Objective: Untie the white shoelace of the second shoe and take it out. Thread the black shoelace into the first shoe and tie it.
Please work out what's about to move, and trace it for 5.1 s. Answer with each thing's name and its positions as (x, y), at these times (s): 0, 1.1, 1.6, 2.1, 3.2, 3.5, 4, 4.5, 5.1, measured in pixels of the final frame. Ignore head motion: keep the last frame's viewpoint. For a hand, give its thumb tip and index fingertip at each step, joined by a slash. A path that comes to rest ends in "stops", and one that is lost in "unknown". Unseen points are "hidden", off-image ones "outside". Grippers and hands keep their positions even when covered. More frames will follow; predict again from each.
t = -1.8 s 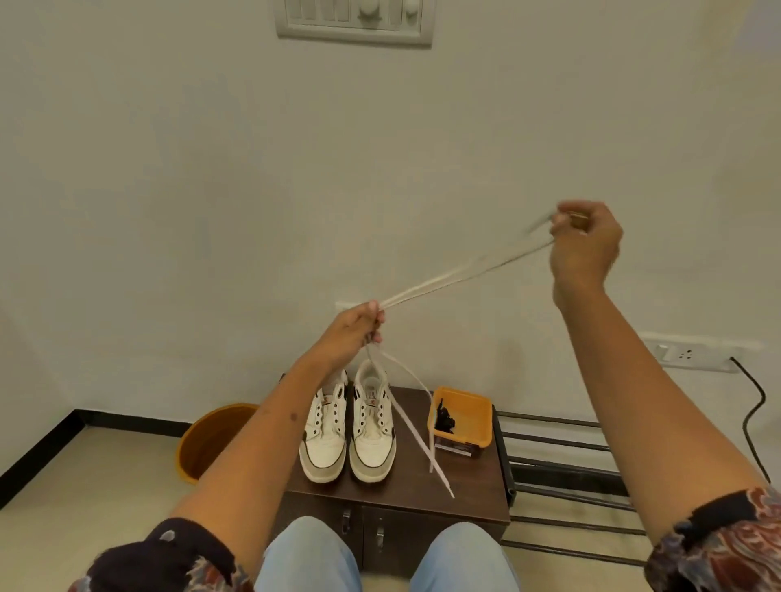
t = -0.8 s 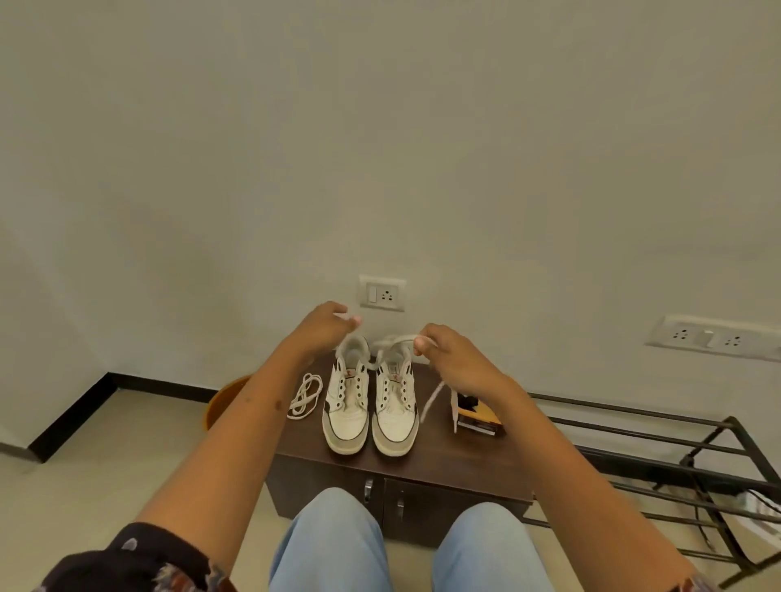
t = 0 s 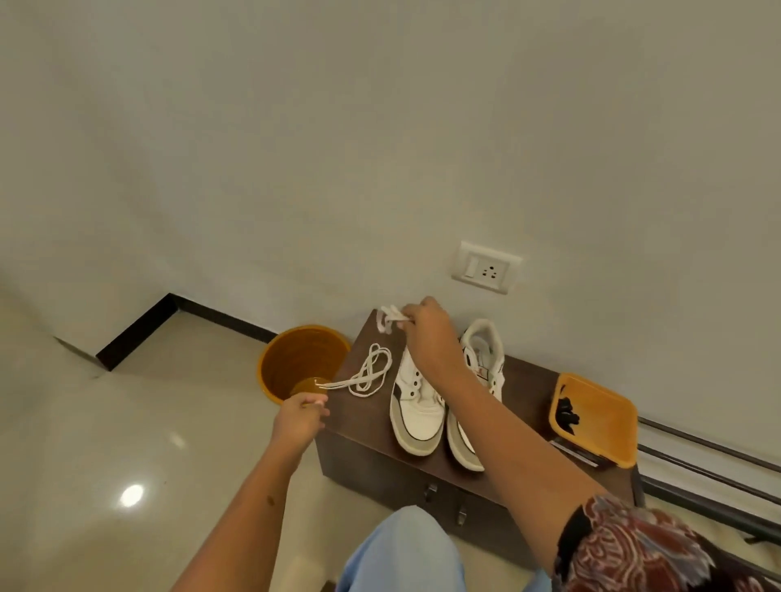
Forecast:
white shoelace: (390, 317) (339, 338) (309, 384) stops
white shoelace: (369, 371) (330, 339) (306, 387) stops
black shoelace: (565, 406) (565, 406) (565, 406) (565, 406) (576, 392) (614, 373) (617, 398) (636, 419) (626, 388)
left hand: (317, 400)/(326, 398) (297, 324)/(323, 318) (270, 288)/(293, 299) (405, 350)/(411, 348) (481, 401)/(492, 396) (492, 431)/(506, 427) (610, 421)/(602, 396) (487, 370)/(503, 400) (427, 381)/(451, 364)
right hand: (409, 324)/(403, 326) (326, 323)/(318, 336) (371, 285)/(353, 299) (465, 344)/(443, 362) (589, 394)/(587, 392) (626, 374)/(621, 371) (630, 397)/(623, 391) (642, 412)/(639, 405) (637, 379)/(623, 385)

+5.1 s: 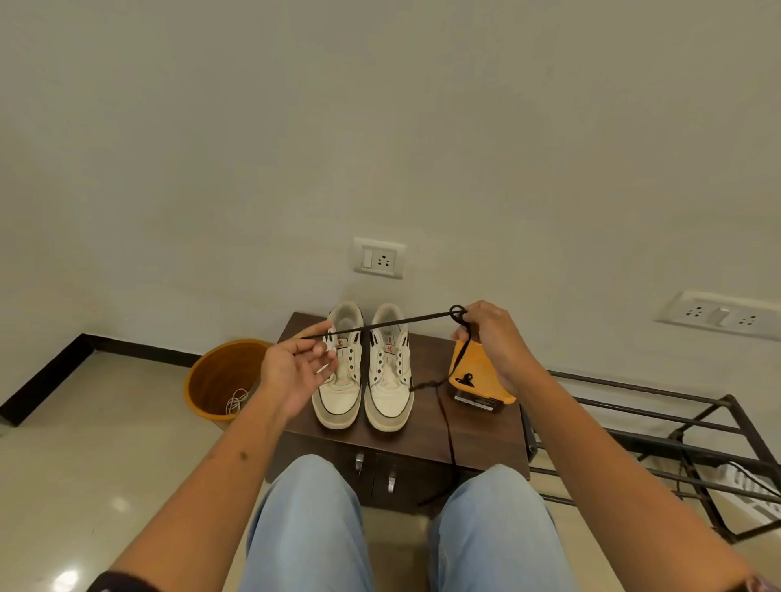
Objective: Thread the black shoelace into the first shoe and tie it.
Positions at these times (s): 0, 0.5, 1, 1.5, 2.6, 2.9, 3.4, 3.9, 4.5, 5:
black shoelace: (458, 320) (473, 311) (453, 288) (393, 342) (399, 340) (415, 341) (419, 348) stops
white sneaker with black trim: (340, 366) (340, 366) (340, 366) (340, 366) (340, 366) (340, 366) (345, 361) (358, 372) stops
white sneaker with black trim: (389, 367) (389, 367) (389, 367) (389, 367) (392, 363) (411, 359) stops
left hand: (314, 346)/(332, 328) (226, 341)/(234, 316) (277, 322)/(282, 314) (385, 391)/(380, 372) (382, 396)/(376, 378) (378, 375)/(387, 369) (361, 386)/(355, 377) (380, 389)/(374, 384) (379, 389)/(376, 383) (367, 387)/(373, 385)
right hand: (468, 314)/(458, 320) (493, 308)/(493, 313) (477, 268)/(472, 265) (388, 389)/(373, 370) (402, 363)/(398, 349) (398, 367)/(397, 364) (383, 379)/(380, 374) (384, 388)/(384, 387) (385, 386)/(387, 386) (382, 382)/(380, 384)

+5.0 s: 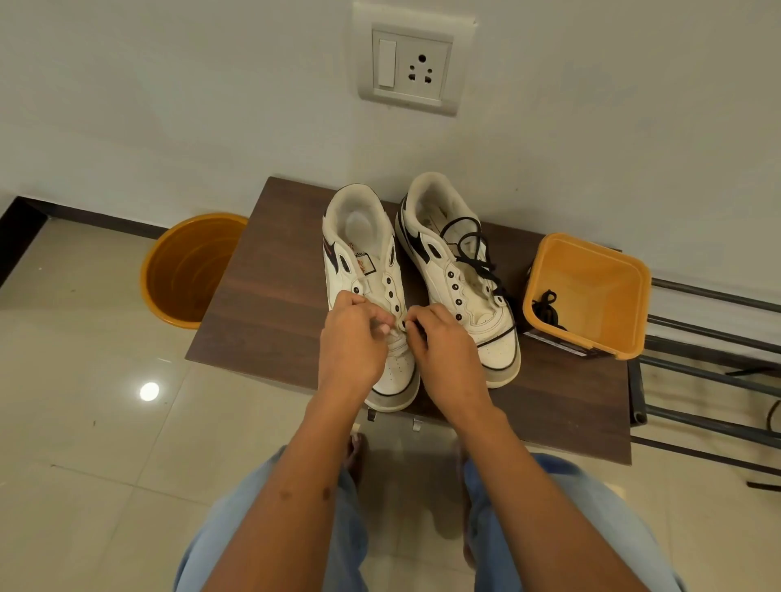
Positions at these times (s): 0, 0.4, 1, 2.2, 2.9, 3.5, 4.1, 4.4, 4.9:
left hand: (382, 323)/(393, 320) (385, 320)/(388, 317) (387, 320)/(378, 323) (364, 323)/(352, 335) (347, 326)/(346, 328) (337, 332)/(349, 325) (334, 338)/(332, 318) (334, 334)/(332, 321) (341, 337)/(335, 312)
right hand: (408, 319)/(404, 318) (409, 347)/(398, 321) (380, 379)/(386, 361) (396, 327)/(391, 314) (374, 345)/(365, 339) (366, 327)/(357, 332) (364, 340)/(358, 341) (352, 317)/(342, 319) (364, 346)/(341, 320)

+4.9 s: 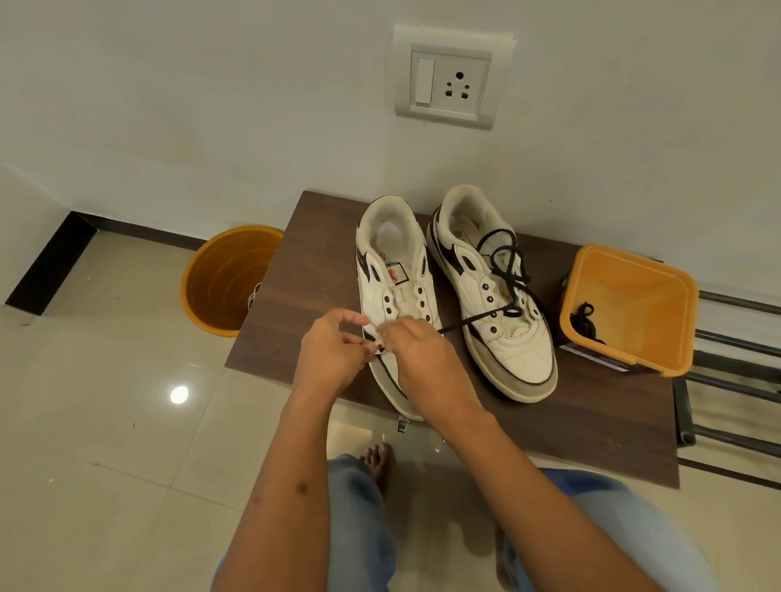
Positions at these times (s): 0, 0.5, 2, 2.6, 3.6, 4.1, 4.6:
left hand: (375, 348)/(369, 323) (383, 348)/(372, 317) (382, 348)/(365, 322) (376, 345)/(366, 315) (377, 348)/(388, 330) (297, 326)/(320, 317) (345, 319)/(353, 321)
right hand: (398, 357)/(375, 331) (399, 342)/(391, 330) (407, 347)/(396, 323) (420, 343)/(399, 331) (412, 360)/(396, 352) (397, 420)/(402, 361) (405, 403)/(398, 365)

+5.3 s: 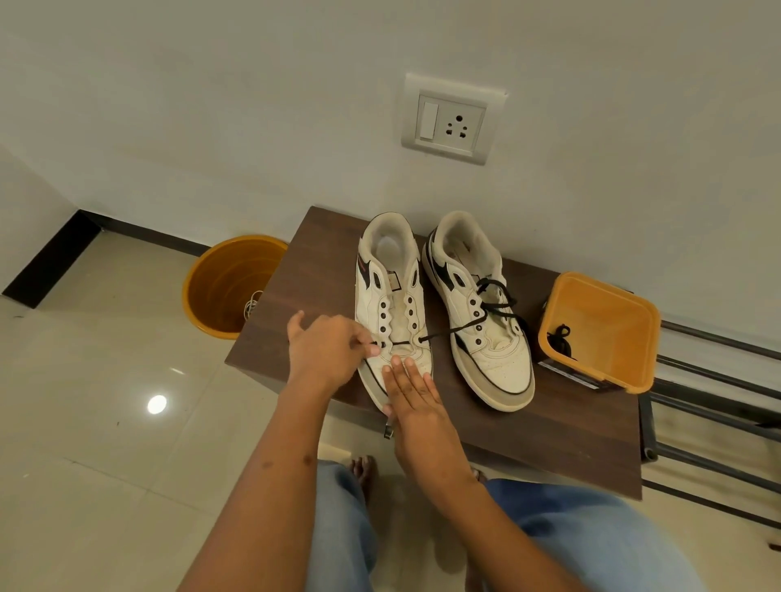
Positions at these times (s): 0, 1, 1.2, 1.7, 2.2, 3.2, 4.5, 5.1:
black shoelace: (484, 308) (435, 343) (433, 343) (399, 342) (384, 343) (381, 338) (349, 349) (383, 360)
left hand: (378, 335)/(372, 339) (298, 337)/(287, 318) (376, 341)/(367, 334) (323, 328)/(318, 318) (270, 321)/(277, 321) (318, 317)/(329, 323) (303, 54)/(367, 127) (320, 304)/(323, 318)
right hand: (393, 407)/(389, 372) (390, 406)/(387, 368) (389, 409)/(385, 366) (390, 416)/(385, 368) (390, 408)/(384, 370) (417, 348)/(421, 350) (551, 112)/(500, 136) (505, 333)/(497, 306)

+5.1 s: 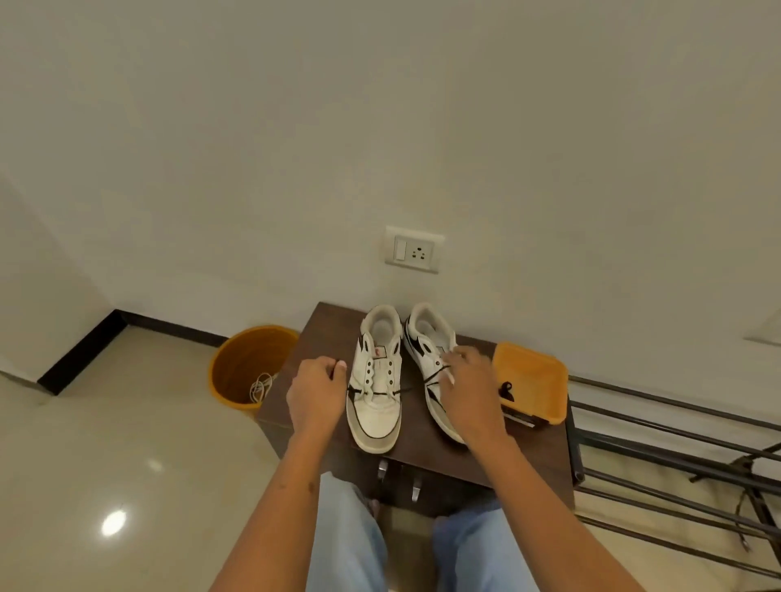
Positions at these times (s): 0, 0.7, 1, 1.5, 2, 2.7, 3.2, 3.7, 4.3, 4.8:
black shoelace: (376, 393) (404, 393) (413, 391) (401, 393) (395, 392) (381, 344) (375, 320) (389, 318) (391, 329) (392, 334)
left hand: (338, 358)/(338, 369) (391, 411)/(381, 363) (391, 411)/(380, 364) (363, 409)/(367, 423) (365, 327)/(380, 342) (374, 231)/(392, 241) (365, 136)/(393, 142) (395, 154)/(414, 81) (411, 199)/(422, 114) (421, 207)/(419, 138)
right hand: (449, 372)/(445, 357) (423, 405)/(418, 408) (451, 394)/(445, 397) (422, 400)/(426, 420) (419, 328)/(414, 336) (424, 229)/(398, 239) (416, 194)/(387, 166) (456, 157)/(415, 124) (467, 143)/(428, 105) (445, 155)/(428, 98)

